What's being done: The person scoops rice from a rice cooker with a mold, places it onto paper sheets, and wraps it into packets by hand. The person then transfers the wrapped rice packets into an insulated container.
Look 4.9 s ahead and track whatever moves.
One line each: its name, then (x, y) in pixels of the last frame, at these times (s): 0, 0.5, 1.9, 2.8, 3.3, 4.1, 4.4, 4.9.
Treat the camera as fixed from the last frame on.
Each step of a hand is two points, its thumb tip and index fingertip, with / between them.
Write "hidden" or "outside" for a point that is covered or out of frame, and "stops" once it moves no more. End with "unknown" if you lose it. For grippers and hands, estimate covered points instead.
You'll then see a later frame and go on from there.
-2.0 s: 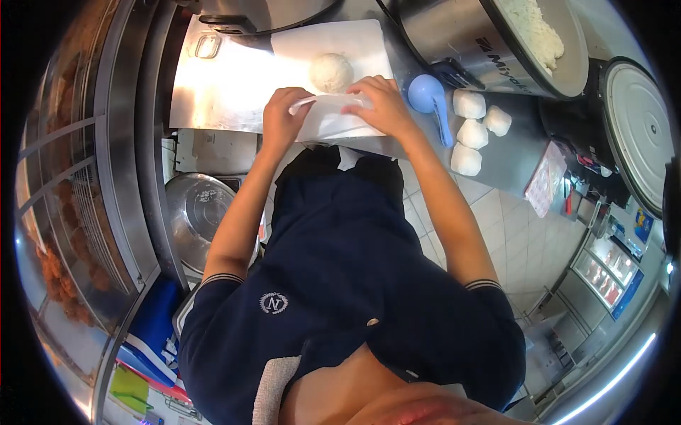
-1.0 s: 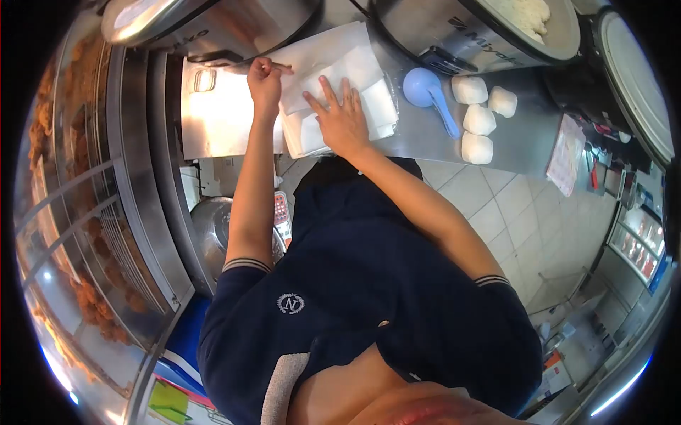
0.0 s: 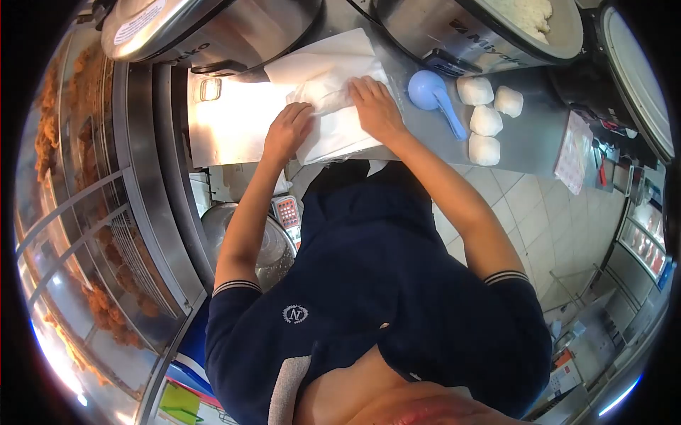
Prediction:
blue rice mold scoop: (428, 91) (428, 91) (428, 91) (427, 91) (560, 15) outside outside (457, 14)
paper-wrapped rice packet: (330, 96) (330, 90) (498, 146) (511, 129) stops
left hand: (312, 117)/(311, 110) (303, 96)/(299, 88) (499, 151)/(491, 133) (388, 103)/(393, 109) (340, 72)/(356, 62) (437, 9)/outside (439, 14)/outside (439, 13)/outside
right hand: (360, 100)/(355, 88) (362, 90)/(355, 87) (501, 160)/(505, 138) (446, 127)/(451, 103) (567, 35)/(567, 17) outside/(479, 2) outside/(509, 2) (488, 19)/(491, 23)

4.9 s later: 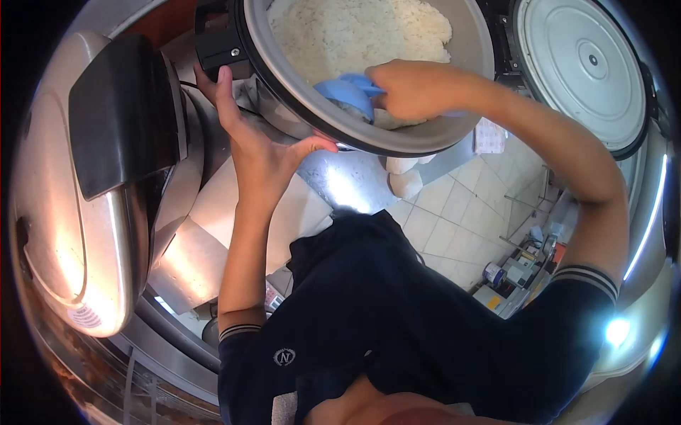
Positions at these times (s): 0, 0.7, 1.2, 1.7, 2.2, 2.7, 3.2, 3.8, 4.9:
blue rice mold scoop: (347, 95) (381, 112) (254, 214) (326, 172) (335, 168) stops
paper-wrapped rice packet: hidden hidden hidden (255, 212) (255, 209) (256, 214) (264, 223) (260, 212) (247, 204)
left hand: (338, 148)/(219, 73) (230, 256)/(232, 246) (263, 269)/(259, 254) (274, 267)/(265, 255) (281, 266)/(268, 259) (270, 262)/(266, 262) (226, 244)/(230, 245) (207, 217)/(201, 217) (229, 226)/(218, 220)
right hand: (387, 104)/(388, 99) (412, 134)/(411, 185) (273, 223)/(254, 212) (338, 183)/(331, 174) (290, 238)/(290, 231) (288, 243)/(283, 231) (277, 248)/(257, 238) (269, 234)/(244, 230) (262, 186)/(255, 184)

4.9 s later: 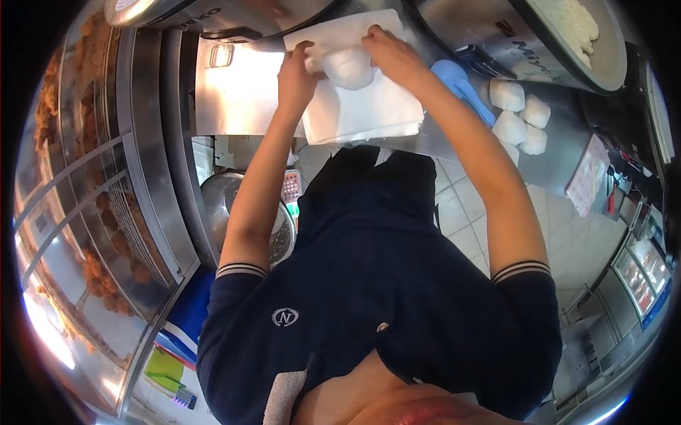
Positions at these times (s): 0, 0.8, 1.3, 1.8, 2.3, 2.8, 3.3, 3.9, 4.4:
paper-wrapped rice packet: (533, 140) (533, 140) (534, 144) (528, 168) (280, 314) (274, 294) stops
paper-wrapped rice packet: (347, 67) (411, 84) (436, 171) (364, 248) (290, 329) (293, 326) (294, 325) (287, 291) hidden
left hand: (318, 64)/(313, 53) (382, 73)/(388, 68) (427, 152)/(439, 154) (336, 254)/(354, 240) (289, 329)/(283, 332) (291, 325)/(288, 330) (292, 323)/(289, 327) (285, 291)/(284, 288) (283, 309)/(281, 307)
right hand: (375, 53)/(370, 47) (404, 102)/(423, 59) (527, 158)/(534, 131) (534, 163)/(527, 145) (287, 317)/(275, 302) (281, 293)/(270, 287) (278, 286)/(270, 280) (306, 279)/(296, 278) (288, 320)/(283, 317)

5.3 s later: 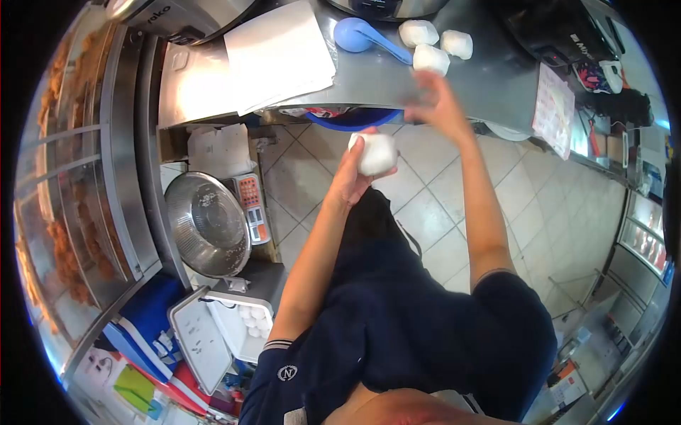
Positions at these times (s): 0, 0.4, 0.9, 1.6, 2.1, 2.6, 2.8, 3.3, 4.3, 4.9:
paper-wrapped rice packet: (375, 154) (315, 233) (261, 324) (266, 324) (272, 313) stops
paper-wrapped rice packet: (431, 60) (427, 84) (239, 316) (257, 298) stops
paper-wrapped rice packet: (456, 44) (456, 44) (456, 44) (456, 44) (456, 44) (456, 44) (456, 44) (451, 42) (291, 272) (266, 336)
paper-wrapped rice packet: (418, 33) (418, 33) (418, 33) (418, 33) (418, 33) (418, 33) (418, 33) (418, 33) (399, 134) (254, 311)
left hand: (355, 136)/(375, 130) (280, 229)/(308, 222) (249, 337)/(254, 326) (254, 335)/(257, 334) (257, 322)/(258, 317) (261, 370)/(257, 373) (379, 352)/(374, 354) (400, 204)/(408, 205) (258, 286)/(282, 266) (258, 344)/(257, 345)
right hand: (403, 125)/(405, 84) (414, 91)/(425, 68) (246, 322)/(233, 308) (260, 302)/(252, 295) (251, 298)/(238, 299) (250, 370)/(258, 371) (258, 332)/(260, 329) (455, 53)/(463, 30) (400, 153)/(385, 110) (262, 314)/(250, 313)

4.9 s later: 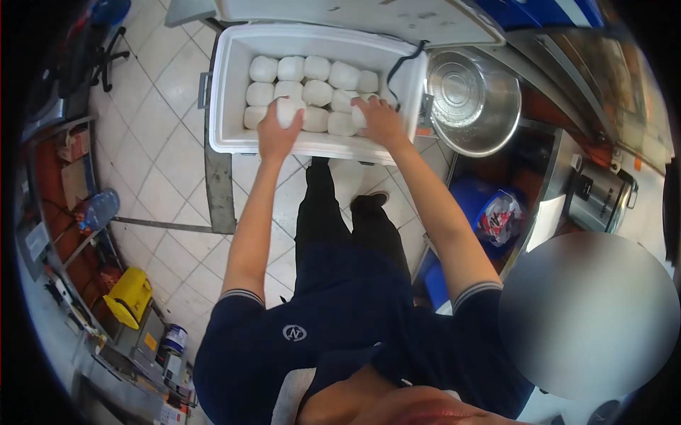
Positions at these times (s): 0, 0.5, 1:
paper-wrapped rice packet: (287, 110) (332, 106) (343, 100)
paper-wrapped rice packet: (362, 115) (338, 110) (368, 102)
left hand: (302, 110)/(286, 99) (333, 98)/(327, 105) (324, 124)/(323, 120)
right hand: (361, 131)/(357, 105) (324, 131)/(331, 83) (369, 104)/(363, 83)

